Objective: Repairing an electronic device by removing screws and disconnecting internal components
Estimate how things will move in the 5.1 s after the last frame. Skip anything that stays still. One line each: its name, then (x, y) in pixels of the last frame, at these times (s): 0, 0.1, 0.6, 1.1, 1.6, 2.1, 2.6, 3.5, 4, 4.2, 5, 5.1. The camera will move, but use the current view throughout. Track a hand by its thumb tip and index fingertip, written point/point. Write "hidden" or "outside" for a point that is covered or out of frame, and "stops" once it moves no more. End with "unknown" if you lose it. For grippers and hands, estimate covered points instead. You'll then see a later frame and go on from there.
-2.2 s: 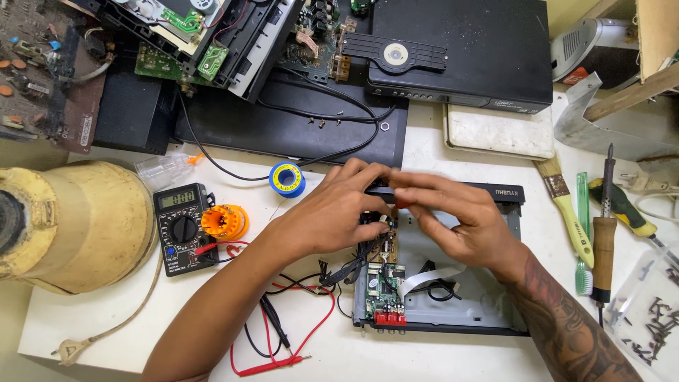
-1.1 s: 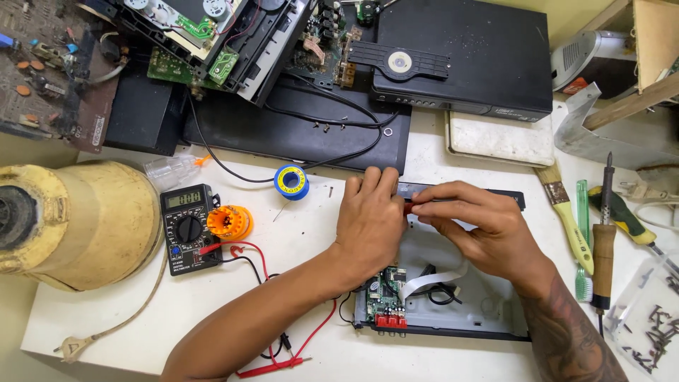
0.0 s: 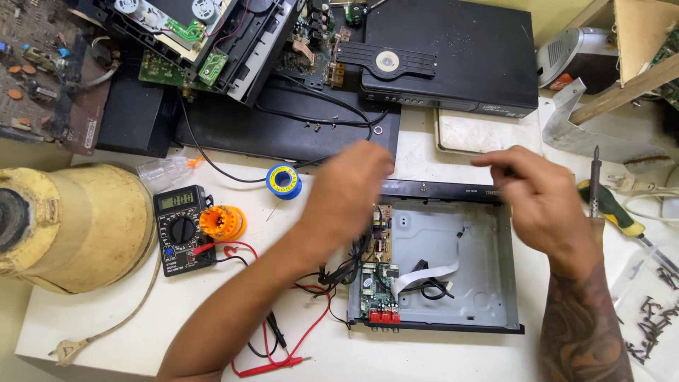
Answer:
open DVD player chassis with circuit boards: (435, 256) (435, 256) (470, 263) (457, 261) (456, 259) (427, 273) (486, 306) (440, 262) (432, 266) stops
small red-handled screwdriver: (502, 198) (511, 199) (552, 204) (518, 196) hidden hidden hidden (519, 194) hidden hidden hidden hidden
left hand: (386, 168)/(388, 168) (347, 141)/(347, 137) (302, 135)/(307, 133) (300, 134)/(312, 124) (361, 201)/(354, 196) (334, 169)/(328, 178) (375, 220)/(407, 207) (329, 252)/(325, 252) (382, 212)/(382, 217) (395, 216)/(395, 203) (368, 199)/(373, 174) (366, 197)/(376, 165)
right hand: (511, 181)/(475, 165) (454, 210)/(454, 165) (517, 230)/(504, 196) (489, 217)/(480, 196) (479, 212)/(473, 193) (455, 226)/(445, 199) (532, 259)/(525, 230) (483, 217)/(474, 196) (447, 212)/(452, 174) (413, 220)/(405, 214) (414, 202)/(412, 200) (414, 203)/(411, 202)

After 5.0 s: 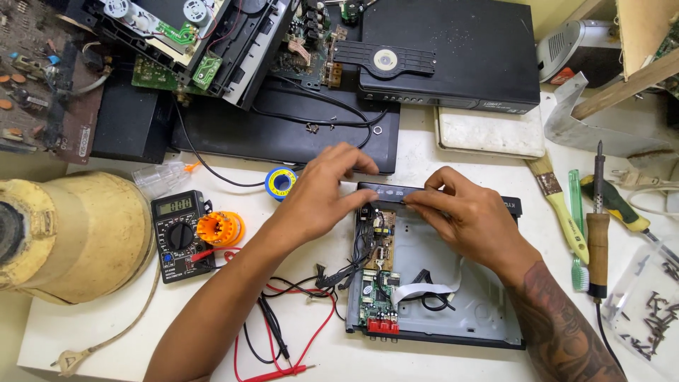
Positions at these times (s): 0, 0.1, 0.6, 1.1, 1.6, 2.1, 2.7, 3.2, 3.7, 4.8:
small red-handled screwdriver: hidden hidden hidden hidden hidden (414, 202) (406, 207) (405, 211) (407, 202) (401, 209)
left hand: (369, 199)/(374, 174) (367, 197)/(377, 165) (368, 204)/(382, 186) (369, 209)/(382, 187) (377, 220)/(383, 188) (382, 244)/(383, 181) stops
right hand: (417, 201)/(415, 200) (416, 203)/(413, 202) (408, 210)/(398, 213) (402, 213)/(398, 215) (447, 221)/(404, 192) (427, 201)/(423, 190) (417, 203)/(413, 200) (408, 215)/(400, 204) (413, 204)/(399, 176) (404, 208)/(402, 192)

